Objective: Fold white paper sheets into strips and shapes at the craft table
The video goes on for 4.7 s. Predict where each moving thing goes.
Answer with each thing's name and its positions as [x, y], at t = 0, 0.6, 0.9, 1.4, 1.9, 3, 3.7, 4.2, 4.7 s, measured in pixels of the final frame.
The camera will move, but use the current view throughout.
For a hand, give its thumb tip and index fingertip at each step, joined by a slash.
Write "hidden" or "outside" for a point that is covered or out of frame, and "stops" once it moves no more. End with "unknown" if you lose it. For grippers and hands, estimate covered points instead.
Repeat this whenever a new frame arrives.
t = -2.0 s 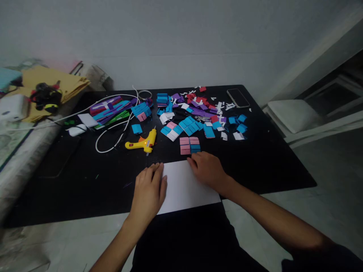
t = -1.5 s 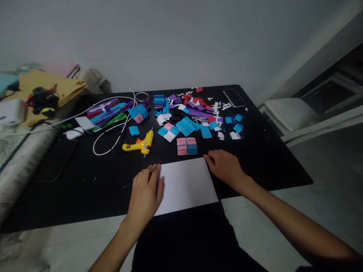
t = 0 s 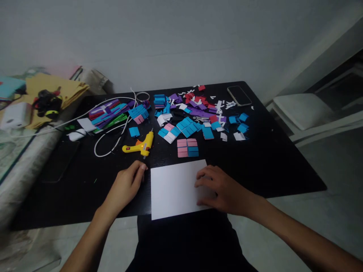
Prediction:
white paper sheet: [180, 189] [178, 188] [178, 181] [179, 185] [183, 187] [181, 181] [180, 172] [183, 172] [202, 229]
left hand: [147, 166]/[148, 172] [149, 193]/[163, 188] [150, 197]/[160, 190] [160, 205]/[166, 196] [158, 187]/[161, 190] [162, 172]/[156, 164] [158, 175]/[153, 167] [154, 180]/[154, 174] [174, 185]/[173, 189]
right hand: [198, 204]/[195, 189] [206, 193]/[200, 195] [205, 184]/[201, 186] [203, 190]/[205, 191] [209, 191]/[205, 184] [205, 154]/[207, 159] [201, 175]/[202, 161] [208, 169]/[210, 164] [192, 189]/[189, 191]

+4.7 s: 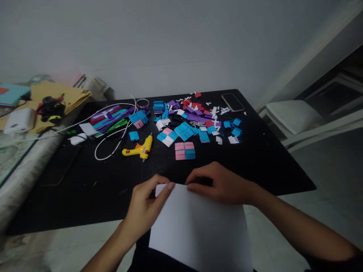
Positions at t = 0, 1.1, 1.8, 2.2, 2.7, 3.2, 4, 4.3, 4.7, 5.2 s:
white paper sheet: [197, 225] [179, 193] stops
left hand: [172, 185]/[170, 189] [177, 187]/[180, 172] [167, 186]/[165, 169] [167, 186]/[165, 170] [167, 186]/[165, 169] [167, 186]/[165, 170] [167, 186]/[165, 170] [179, 173]/[176, 177] [173, 167]/[167, 177] [154, 169]/[148, 181]
right hand: [189, 188]/[186, 190] [186, 183]/[175, 174] [198, 177]/[194, 168] [176, 179]/[168, 168] [203, 171]/[199, 164] [173, 167]/[176, 172] [204, 162]/[213, 173] [190, 170]/[195, 173] [189, 173]/[192, 173] [188, 173]/[192, 173]

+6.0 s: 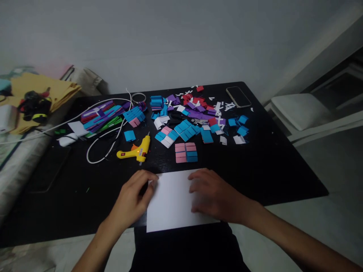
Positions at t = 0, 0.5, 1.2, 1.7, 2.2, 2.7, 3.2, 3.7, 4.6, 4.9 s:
white paper sheet: [181, 200] [182, 200] [181, 199] [171, 215] [165, 205] [177, 206] stops
pink and blue woven paper square: [186, 153] [186, 153] [186, 153] [191, 154] [204, 155] stops
left hand: [154, 183]/[157, 183] [189, 238]/[189, 214] [180, 219]/[183, 223] [146, 218]/[144, 226] [137, 186]/[135, 189] [147, 198]/[144, 183] [168, 195]/[168, 171] [169, 194]/[169, 172] [170, 192]/[173, 170] [170, 192]/[172, 170]
right hand: [192, 210]/[191, 195] [206, 231]/[192, 210] [199, 200]/[194, 185] [190, 162]/[186, 150] [192, 178]/[182, 167] [182, 186]/[172, 178] [181, 186]/[171, 168] [182, 185]/[171, 168] [181, 182]/[172, 164] [181, 183]/[171, 164]

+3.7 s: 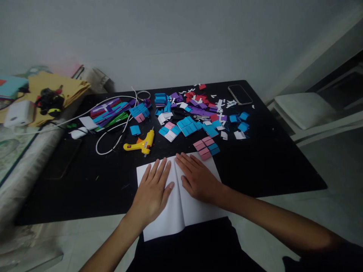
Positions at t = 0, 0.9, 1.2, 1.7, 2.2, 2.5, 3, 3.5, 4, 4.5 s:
white paper sheet: [179, 193] [180, 193] [180, 193] [179, 194] [179, 195] [178, 194] [181, 182] [181, 182] [179, 184] [177, 184]
right hand: [184, 176]/[174, 160] [183, 173]/[174, 156] [182, 173]/[174, 157] [182, 173]/[174, 156] [183, 173]/[174, 156] [183, 171]/[176, 156] [188, 175]/[183, 158] [189, 174]/[184, 158] [190, 174]/[186, 157] [191, 173]/[187, 157]

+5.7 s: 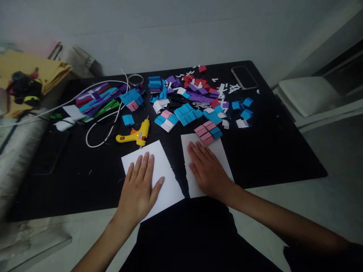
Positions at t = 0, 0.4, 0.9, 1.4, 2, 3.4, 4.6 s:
white paper sheet: [153, 179] [152, 178] [157, 175] [179, 128] [180, 136] [168, 163] [171, 168]
white paper half sheet: [206, 166] [205, 165] [207, 165] [210, 170] [210, 170] [236, 152] [225, 109]
left hand: [163, 179]/[155, 156] [166, 212]/[169, 185] [126, 191]/[130, 188] [153, 118]/[149, 120] [163, 130]/[159, 120] [179, 199]/[181, 176] [185, 99]/[184, 98]
right hand: [191, 164]/[186, 146] [189, 164]/[184, 147] [187, 155]/[182, 146] [196, 122]/[195, 119] [196, 128]/[194, 122] [244, 149]/[239, 153] [228, 109]/[222, 108]

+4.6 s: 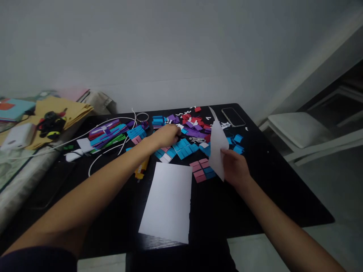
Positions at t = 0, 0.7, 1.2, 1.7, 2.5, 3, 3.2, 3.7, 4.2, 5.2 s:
white paper half sheet: [217, 147] [206, 142] [214, 138] [213, 139] [201, 138] stops
black-handled scissors: [186, 138] [183, 137] [183, 139] [172, 143] [150, 150] [155, 156] stops
left hand: [183, 136]/[181, 134] [182, 141]/[183, 134] [181, 149]/[180, 142] unknown
right hand: [218, 149]/[214, 146] [211, 150]/[212, 139] [217, 146]/[217, 135] [216, 148]/[218, 136] [202, 144]/[202, 140] [207, 144]/[209, 133] [207, 144]/[210, 133] [206, 144]/[210, 132] [205, 144]/[209, 133] [205, 145]/[207, 134]

